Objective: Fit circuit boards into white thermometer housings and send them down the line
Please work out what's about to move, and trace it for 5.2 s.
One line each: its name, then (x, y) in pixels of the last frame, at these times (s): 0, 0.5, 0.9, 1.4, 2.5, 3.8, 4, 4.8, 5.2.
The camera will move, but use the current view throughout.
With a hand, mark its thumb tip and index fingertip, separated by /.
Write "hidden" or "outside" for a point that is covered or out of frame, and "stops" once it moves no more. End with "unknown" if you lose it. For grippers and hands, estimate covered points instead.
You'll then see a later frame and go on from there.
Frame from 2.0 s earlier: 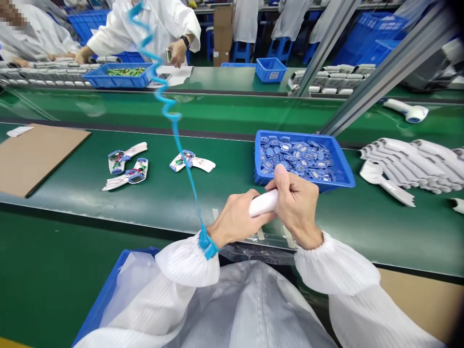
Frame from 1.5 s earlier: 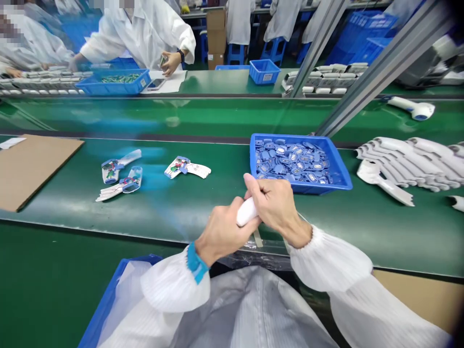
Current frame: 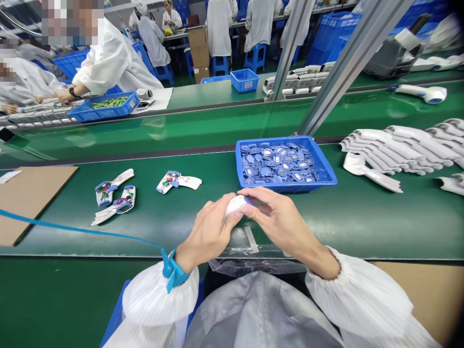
white thermometer body: (235, 206) (246, 229) (232, 231) (221, 228) (221, 123) stops
thermometer housing with circuit board: (178, 182) (178, 182) (178, 182) (178, 182) (223, 216) (239, 218) (240, 219) (241, 216) (246, 216)
white housing cover shell: (369, 172) (369, 172) (369, 172) (369, 172) (369, 172) (369, 172) (369, 172) (270, 223) (248, 219)
small blue end cap: (249, 201) (271, 239) (262, 241) hidden hidden hidden hidden hidden hidden
left hand: (239, 209)/(242, 202) (229, 204)/(225, 228) (213, 211)/(216, 221) (223, 190)/(216, 211) (231, 223)/(224, 215) (242, 209)/(238, 216) (241, 210)/(238, 219) (252, 209)/(255, 209) (254, 225)/(243, 217)
right hand: (241, 206)/(236, 199) (254, 238)/(250, 233) (248, 221)/(250, 245) (231, 232)/(234, 237) (245, 211)/(237, 203) (319, 209)/(319, 216) (317, 208)/(325, 211) (291, 227)/(274, 199) (250, 221)/(245, 205)

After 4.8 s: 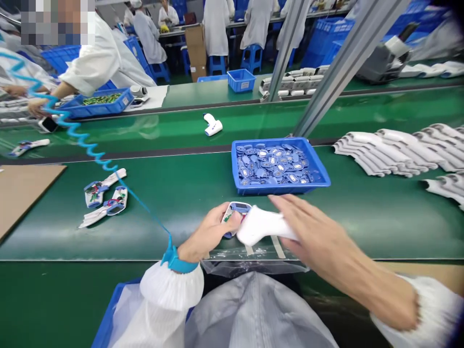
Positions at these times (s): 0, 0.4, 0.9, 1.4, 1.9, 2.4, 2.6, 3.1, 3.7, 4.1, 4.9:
thermometer housing with circuit board: (236, 217) (241, 218) (235, 225) (206, 212) (197, 198) (230, 207) (229, 208) (234, 199) (233, 224) (221, 223) (200, 209)
white housing cover shell: (265, 225) (243, 221) hidden hidden hidden hidden hidden hidden hidden hidden hidden
small blue end cap: hidden hidden hidden hidden (246, 168) (245, 194) (240, 194) (247, 211) (256, 232) (245, 233) (213, 183)
left hand: (248, 212)/(250, 211) (249, 227)/(239, 219) (247, 230)/(246, 221) (209, 221)/(205, 213) (209, 197)/(206, 196) (239, 208)/(239, 198) (240, 207)/(237, 201) (237, 203)/(239, 198) (221, 197)/(215, 219) (202, 193)/(206, 214) (196, 170)/(198, 190)
right hand: (286, 228)/(270, 201) (246, 223)/(241, 206) (237, 192)/(247, 216) (244, 167)/(242, 169) (249, 163)/(244, 164) (246, 192)/(241, 189) (242, 195)/(237, 190) (241, 195)/(232, 189) (241, 228)/(242, 227) (229, 229)/(231, 240) (203, 212)/(209, 221)

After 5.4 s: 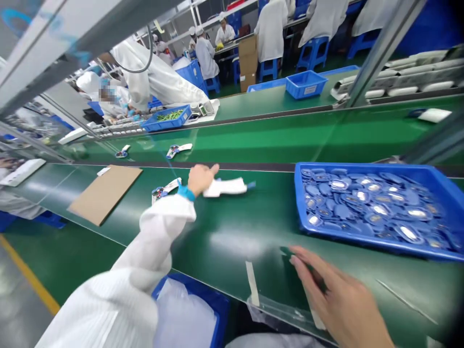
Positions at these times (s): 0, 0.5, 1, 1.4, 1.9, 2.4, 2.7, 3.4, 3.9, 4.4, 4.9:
thermometer housing with circuit board: (225, 187) (336, 145) stops
thermometer housing with circuit board: (178, 150) (213, 176) (329, 263) outside hidden (427, 330) hidden outside outside outside (276, 324)
white housing cover shell: hidden hidden hidden hidden hidden outside outside (322, 286) hidden hidden hidden
right hand: (297, 261)/(290, 247) (300, 259)/(290, 250) (308, 253)/(287, 250) (369, 311)/(353, 305) outside outside outside (327, 292)/(324, 269) (290, 244)/(301, 270) (296, 241)/(307, 272) (313, 201)/(307, 199)

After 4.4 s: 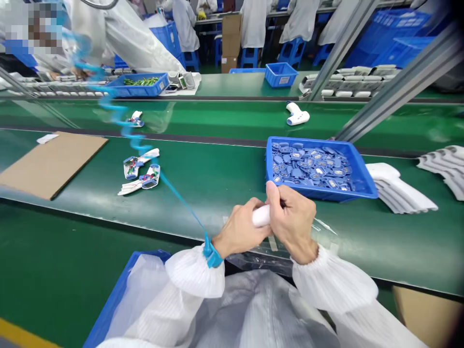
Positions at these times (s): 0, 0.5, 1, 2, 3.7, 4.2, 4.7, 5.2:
thermometer housing with circuit board: (262, 216) (244, 203) (241, 195) (272, 193) (250, 214) (252, 99) (321, 108) (321, 108)
thermometer housing with circuit board: (135, 120) (135, 120) (135, 120) (135, 120) (135, 120) (135, 120) (229, 87) (277, 204)
small blue end cap: hidden hidden (283, 169) (283, 191) hidden (245, 111) hidden hidden
left hand: (273, 225)/(268, 212) (240, 212)/(238, 202) (249, 191)/(243, 191) (275, 202)/(277, 192) (235, 175)/(240, 197) (206, 109)/(202, 126) (229, 106)/(222, 107) (273, 213)/(273, 210)
right hand: (267, 185)/(272, 208) (279, 163)/(275, 163) (286, 167)/(279, 164) (281, 195)/(277, 183) (244, 226)/(248, 228) (284, 223)/(275, 217) (298, 207)/(292, 200) (284, 199)/(276, 206)

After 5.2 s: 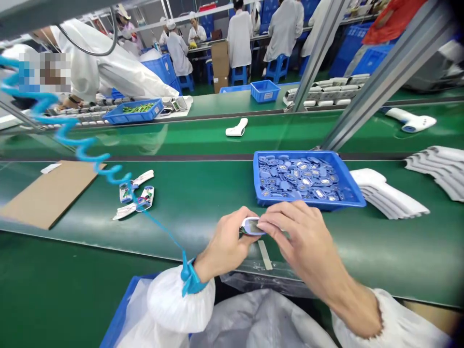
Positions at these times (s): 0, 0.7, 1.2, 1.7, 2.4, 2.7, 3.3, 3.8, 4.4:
thermometer housing with circuit board: (252, 226) (267, 231) (267, 232) (267, 238) (256, 239) (254, 232) (224, 206) (252, 209) (259, 216)
white housing cover shell: (386, 187) (378, 186) (342, 221) (270, 242) hidden hidden hidden hidden hidden
small blue end cap: hidden hidden hidden hidden hidden hidden (268, 172) (267, 203) (273, 213)
left hand: (259, 231)/(259, 228) (269, 229)/(261, 224) (254, 212)/(264, 230) (267, 236)/(266, 228) (271, 251)/(264, 241) (260, 241)/(250, 233) (232, 206)/(231, 208) (257, 218)/(253, 212) (260, 219)/(259, 214)
right hand: (264, 219)/(259, 224) (380, 196)/(392, 194) (340, 243)/(339, 225) (270, 249)/(272, 239) (259, 206)/(268, 232) (256, 193)/(261, 215) (273, 173)/(263, 170) (265, 209)/(258, 200) (275, 215)/(269, 209)

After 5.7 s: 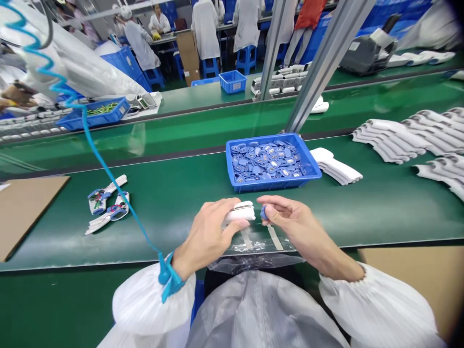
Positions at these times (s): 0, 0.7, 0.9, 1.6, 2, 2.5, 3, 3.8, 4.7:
thermometer housing with circuit board: (239, 213) (241, 207) (241, 206) (239, 216) (230, 219) (206, 221) (146, 138) stops
thermometer housing with circuit board: (112, 213) (112, 213) (112, 213) (112, 213) (112, 213) (112, 213) (112, 213) (188, 193) (255, 212)
thermometer housing with circuit board: (104, 195) (104, 195) (104, 195) (104, 195) (104, 195) (104, 195) (104, 195) (154, 193) (174, 187)
small blue end cap: (264, 213) (258, 205) (257, 203) (265, 216) (258, 223) hidden hidden hidden hidden
left hand: (243, 220)/(243, 206) (246, 215)/(244, 201) (246, 214)/(244, 200) (228, 204)/(229, 216) (219, 202)/(220, 214) (196, 191)/(200, 210) unknown
right hand: (261, 205)/(257, 205) (258, 195)/(251, 199) (257, 194)/(250, 197) (253, 219)/(248, 214) (240, 214)/(240, 226) (209, 229)/(212, 228) (233, 221)/(231, 211) (177, 202)/(178, 211) (287, 210)/(283, 215)

